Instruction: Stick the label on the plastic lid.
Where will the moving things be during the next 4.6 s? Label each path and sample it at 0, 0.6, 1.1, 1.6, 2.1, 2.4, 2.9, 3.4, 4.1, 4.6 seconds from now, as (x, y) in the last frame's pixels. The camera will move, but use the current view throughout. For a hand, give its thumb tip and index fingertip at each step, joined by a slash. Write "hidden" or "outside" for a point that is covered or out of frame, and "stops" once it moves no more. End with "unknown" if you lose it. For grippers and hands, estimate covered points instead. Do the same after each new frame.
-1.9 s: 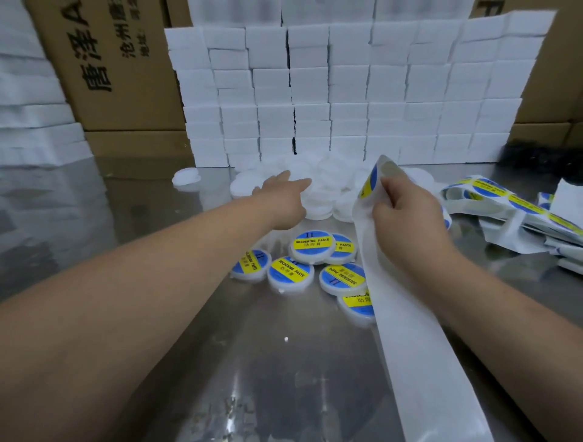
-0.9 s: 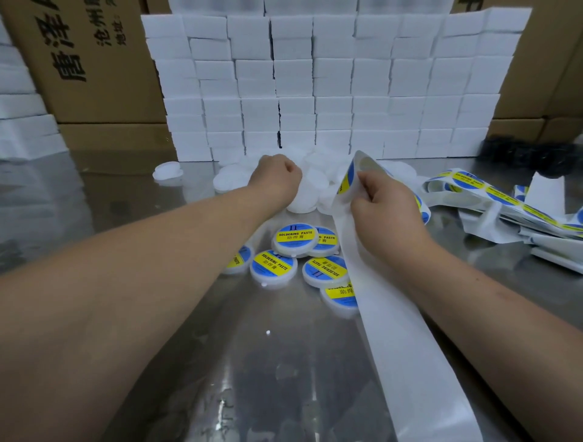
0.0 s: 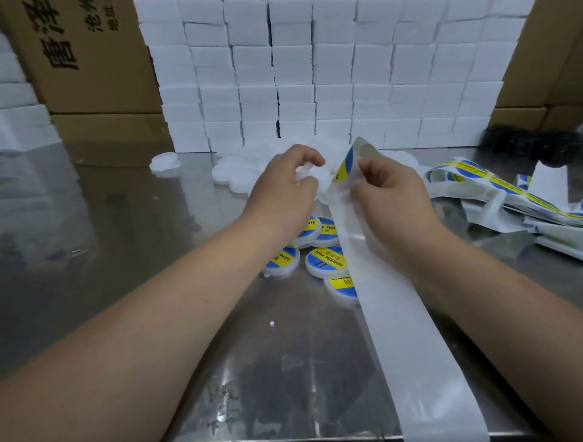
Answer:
round white plastic lid: (307, 174) (316, 189) (306, 182) (296, 175) (285, 167) (290, 169) (292, 177) (303, 180) (311, 181) (313, 181)
round blue and yellow label: (344, 167) (335, 181) (291, 151) (311, 154) (339, 168) (335, 173) (331, 171) (316, 180) stops
left hand: (305, 179)/(329, 165) (345, 184)/(333, 169) (281, 147)/(284, 163) (299, 146)/(297, 167) (330, 159)/(302, 151) (328, 172)/(303, 151) (283, 157)/(300, 145) (303, 154)/(317, 151) (321, 163)/(324, 145) (325, 166)/(326, 146)
right hand: (359, 186)/(345, 185) (345, 188)/(330, 194) (352, 181)/(359, 197) (380, 176)/(355, 143) (360, 147)/(347, 183) (357, 172)/(351, 187) (351, 170)/(345, 182) (333, 175)/(328, 185) (330, 179)/(325, 188) (333, 180)/(326, 189)

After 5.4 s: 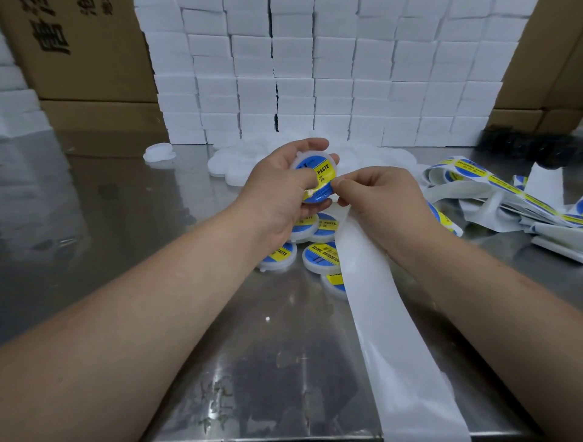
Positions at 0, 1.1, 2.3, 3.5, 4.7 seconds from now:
white label backing strip: (371, 283) (375, 285) (362, 270) (387, 281) (374, 279)
round white plastic lid: (313, 176) (333, 187) hidden hidden (272, 225)
round blue and yellow label: (315, 178) (334, 186) hidden hidden (272, 222)
left hand: (319, 182)/(332, 143) (321, 150)/(339, 160) (329, 170)/(335, 150) (309, 158)/(324, 150) (311, 143)/(304, 151)
right hand: (332, 175)/(327, 190) (339, 155)/(335, 200) (352, 161)/(359, 120) (380, 186)/(365, 171) (376, 187)/(347, 165)

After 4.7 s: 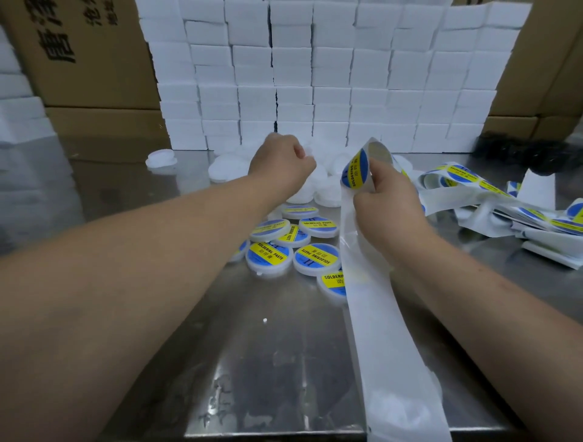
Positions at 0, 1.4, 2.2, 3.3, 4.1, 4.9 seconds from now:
round white plastic lid: hidden (312, 191) hidden (293, 176) (293, 185) (304, 187)
round blue and yellow label: (356, 170) hidden (310, 162) (329, 175) (315, 180) (307, 187)
left hand: (308, 151)/(302, 159) (334, 181)/(328, 183) (295, 156)/(293, 171) (309, 181)/(297, 163) (289, 155)/(311, 159) (321, 169)/(322, 156)
right hand: (370, 194)/(343, 172) (352, 189)/(340, 197) (380, 179)/(369, 132) (345, 176)/(340, 189) (330, 183)/(326, 189) (324, 187)/(316, 193)

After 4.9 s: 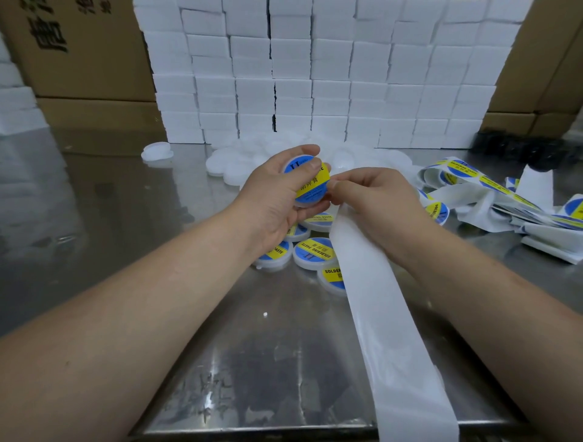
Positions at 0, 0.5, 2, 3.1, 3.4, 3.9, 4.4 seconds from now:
round white plastic lid: (304, 180) (305, 180) (307, 179) (319, 192) (319, 195) (306, 228) (304, 231)
round blue and yellow label: (308, 180) (309, 180) (311, 182) (319, 191) (319, 194) (306, 226) (304, 229)
left hand: (322, 161)/(323, 148) (318, 161)/(324, 148) (320, 164)/(327, 142) (316, 151)/(331, 164) (311, 149)/(330, 174) (303, 184)/(302, 209) (320, 165)/(344, 156)
right hand: (325, 179)/(317, 186) (323, 181)/(316, 188) (316, 186)/(316, 197) (328, 169)/(331, 199) (320, 169)/(335, 203) (354, 189)/(334, 166) (346, 171)/(355, 128)

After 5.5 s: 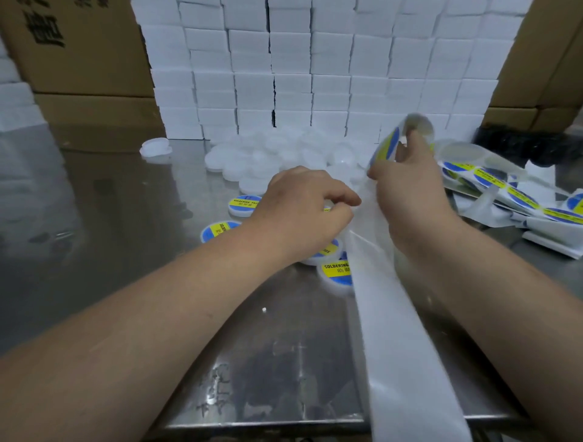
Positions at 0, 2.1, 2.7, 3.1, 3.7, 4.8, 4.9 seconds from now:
white label backing strip: (377, 278) (360, 272) (356, 271) (367, 272) (370, 274) (381, 274) (381, 274)
round blue and yellow label: (387, 148) (355, 155) (348, 155) (337, 160) (330, 175) (340, 179) (341, 178)
left hand: (344, 199)/(365, 197) (273, 150)/(245, 138) (263, 115)/(273, 121) (320, 156)/(340, 156) (344, 185)/(329, 169) (349, 188)/(334, 181) (348, 182)/(337, 177)
right hand: (371, 165)/(382, 138) (349, 177)/(364, 114) (355, 181)/(336, 156) (346, 170)/(345, 185) (348, 190)/(336, 196) (358, 190)/(342, 195) (359, 189)/(344, 194)

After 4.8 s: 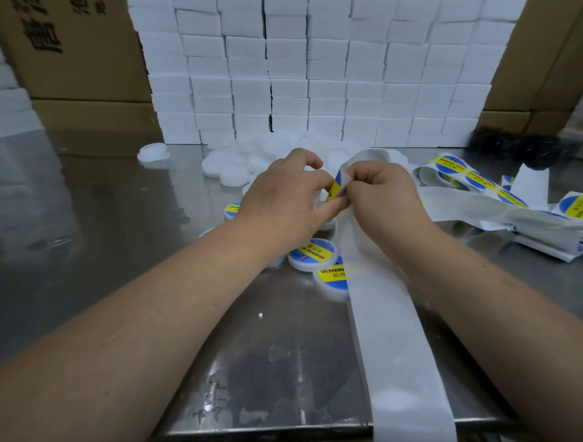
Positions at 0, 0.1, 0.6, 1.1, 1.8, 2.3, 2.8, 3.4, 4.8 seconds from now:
round white plastic lid: hidden hidden hidden hidden (290, 170) (288, 172) (300, 179) stops
round blue and yellow label: (335, 185) (336, 183) (283, 145) (311, 153) (327, 165) (313, 171) (306, 178) stops
left hand: (344, 193)/(330, 187) (343, 188)/(333, 182) (270, 138)/(265, 175) (297, 140)/(287, 167) (311, 171)/(286, 157) (280, 145)/(294, 131) (304, 149)/(317, 146) (320, 163)/(324, 144) (308, 151)/(315, 157)
right hand: (353, 195)/(337, 201) (354, 194)/(339, 199) (346, 171)/(345, 180) (352, 177)/(331, 181) (343, 168)/(336, 183) (327, 169)/(325, 185) (323, 172)/(320, 192) (324, 175)/(322, 193) (315, 175)/(324, 202)

